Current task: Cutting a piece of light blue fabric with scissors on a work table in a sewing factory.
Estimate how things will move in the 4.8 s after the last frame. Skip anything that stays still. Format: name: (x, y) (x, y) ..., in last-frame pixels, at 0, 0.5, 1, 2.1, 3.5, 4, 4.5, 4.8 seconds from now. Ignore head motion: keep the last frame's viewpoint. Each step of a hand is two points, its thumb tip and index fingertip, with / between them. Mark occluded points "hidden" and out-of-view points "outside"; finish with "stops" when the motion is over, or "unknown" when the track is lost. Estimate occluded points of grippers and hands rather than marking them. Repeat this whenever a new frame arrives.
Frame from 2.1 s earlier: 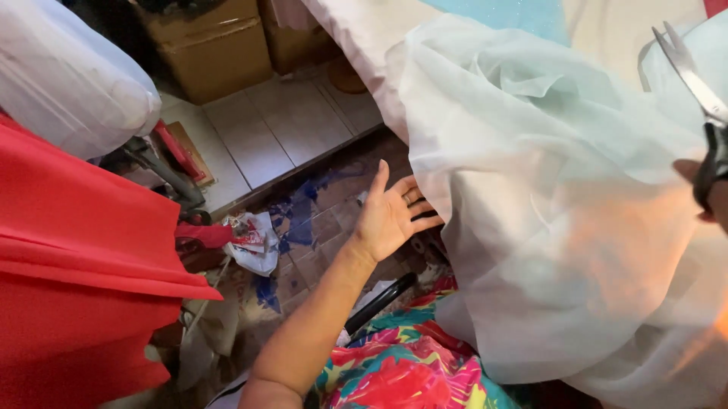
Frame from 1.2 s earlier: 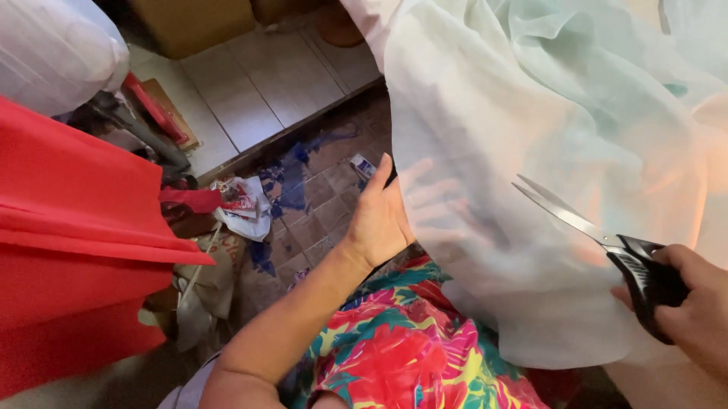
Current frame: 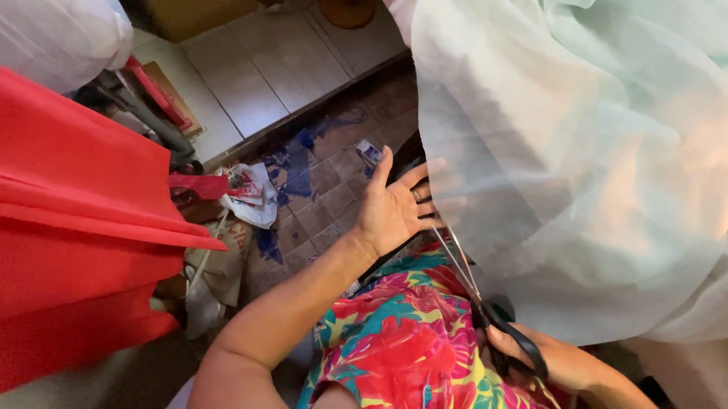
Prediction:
black-handled scissors: (479, 302) (466, 285) (454, 265) (453, 260) (444, 230) stops
left hand: (385, 152)/(445, 162) (402, 166)/(450, 179) (399, 166)/(448, 173) (400, 166)/(450, 174) (385, 148)/(426, 140) (384, 148)/(436, 143) (384, 136)/(437, 133) (379, 130)/(435, 128)
right hand: (490, 328)/(500, 360) (465, 309)/(471, 345) (444, 292)/(454, 317) (442, 290)/(458, 314) (440, 257)/(444, 286) (435, 254)/(444, 289) stops

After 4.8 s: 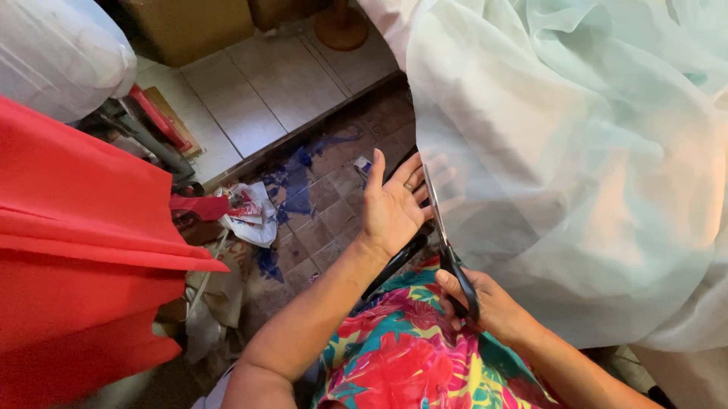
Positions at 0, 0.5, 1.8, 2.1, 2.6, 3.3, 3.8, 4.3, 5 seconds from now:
black-handled scissors: (445, 242) (440, 226) (441, 219) (440, 216) (440, 219) (436, 206) (436, 205) (433, 195) (431, 188)
left hand: (378, 152)/(431, 148) (380, 152)/(432, 149) (379, 144)/(428, 142) (377, 144)/(425, 142) (371, 138)/(422, 134) (371, 138)/(421, 132) (365, 122)/(419, 116) stops
right hand: (437, 271)/(451, 305) (434, 251)/(443, 291) (434, 241)/(437, 271) (434, 238)/(441, 269) (432, 240)/(436, 271) (430, 226)/(435, 259) (429, 224)/(436, 257) (423, 212)/(429, 244) (421, 205)/(425, 238)

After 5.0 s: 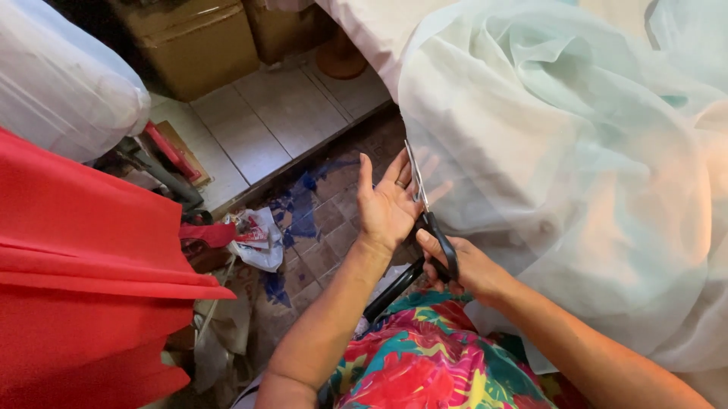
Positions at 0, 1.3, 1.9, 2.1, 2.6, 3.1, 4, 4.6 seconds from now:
black-handled scissors: (428, 212) (528, 210) (488, 250) (559, 250) (645, 293) (635, 293) (618, 294) (594, 307)
sheer pale blue fabric: (557, 187) (562, 206) (589, 195) (599, 199) (630, 201) (706, 153) (595, 164) (601, 173)
left hand: (361, 156)/(410, 146) (406, 203)/(469, 229) (538, 350)/(554, 334) (480, 359)/(488, 344) (497, 10)/(502, 11) unknown
right hand: (419, 229)/(425, 260) (511, 293)/(507, 239) (520, 296)/(531, 277) (557, 317)/(571, 306) (619, 359)/(626, 361) outside (600, 343)/(622, 337) (589, 354)/(606, 350)

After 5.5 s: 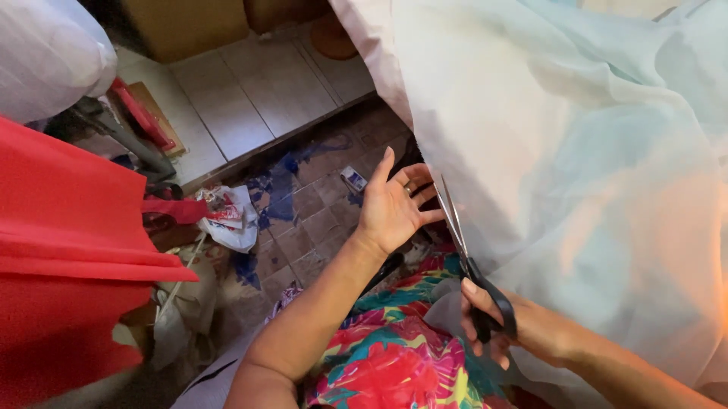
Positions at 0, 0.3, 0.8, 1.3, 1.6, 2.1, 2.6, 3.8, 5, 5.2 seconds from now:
black-handled scissors: (468, 261) (458, 238) (453, 229) (449, 222) (449, 225) (445, 219) (438, 202) (431, 173) (420, 146) (420, 146)
sheer pale blue fabric: (569, 182) (568, 181) (563, 178) (562, 176) (562, 178) (561, 181) (561, 183) (560, 184) (558, 193) (557, 195)
left hand: (391, 152)/(424, 171) (421, 163)/(428, 162) (425, 166)/(426, 168) (424, 166)/(427, 167) (424, 167)/(427, 167) (421, 166)/(422, 166) (424, 167)/(421, 167) (417, 172)/(418, 172) (409, 180)/(411, 181) (410, 179)/(412, 180)
right hand: (464, 282)/(463, 315) (453, 264)/(464, 304) (442, 256)/(458, 284) (439, 249)/(455, 282) (438, 252)/(456, 287) (436, 245)/(450, 278) (428, 225)/(435, 259) (419, 186)/(423, 220) (412, 161)/(413, 197) (411, 161)/(413, 199)

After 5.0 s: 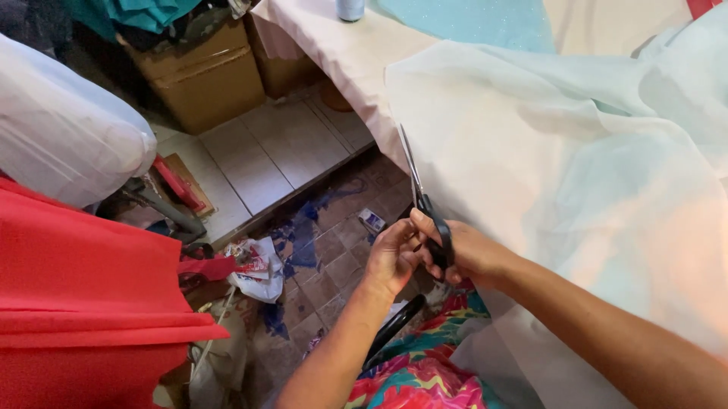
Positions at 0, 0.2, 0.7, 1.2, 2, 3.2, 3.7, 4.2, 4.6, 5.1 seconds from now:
black-handled scissors: (421, 197) (421, 198) (418, 187) (416, 182) (415, 160) (407, 142) (405, 127) (403, 121) (401, 118) (397, 130)
left hand: (417, 227)/(419, 228) (417, 226)/(419, 226) (417, 228)/(420, 229) (415, 233)/(417, 233) (418, 232)/(418, 234) (417, 235)/(417, 240) (417, 236)/(419, 239) (420, 241)/(419, 245) (421, 242)/(422, 248) (413, 242)/(413, 247)
right hand: (415, 212)/(421, 244) (413, 213)/(420, 246) (405, 195)/(415, 233) (407, 191)/(416, 225) (401, 162)/(406, 198) (390, 144)/(401, 175) (386, 126)/(399, 163) (383, 116)/(398, 155) (382, 113)/(398, 150) (373, 122)/(385, 162)

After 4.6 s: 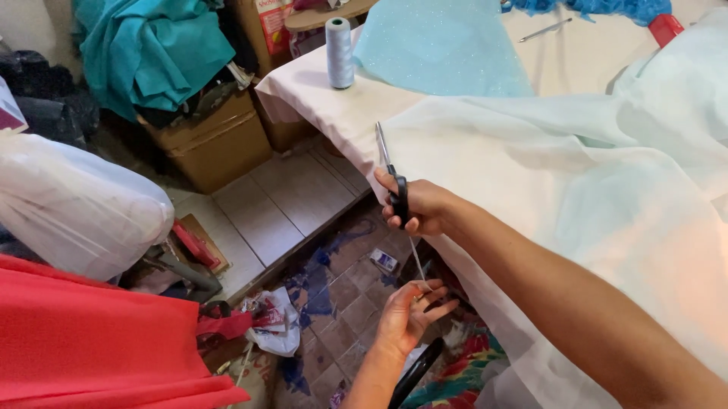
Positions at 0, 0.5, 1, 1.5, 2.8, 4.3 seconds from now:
black-handled scissors: (391, 170) (388, 182) (443, 300) (616, 241) outside (450, 340)
sheer pale blue fabric: (568, 258) (568, 258) (568, 258) (584, 266) (630, 256) (528, 245)
left hand: (425, 283)/(428, 289) (418, 283)/(419, 288) (326, 302)/(312, 280) (450, 255)/(442, 251) (501, 41)/(520, 45) (357, 244)/(408, 248)
right hand: (373, 168)/(392, 199) (364, 178)/(380, 212) (445, 346)/(476, 346) (590, 302)/(603, 295) outside (444, 357)/(458, 397)

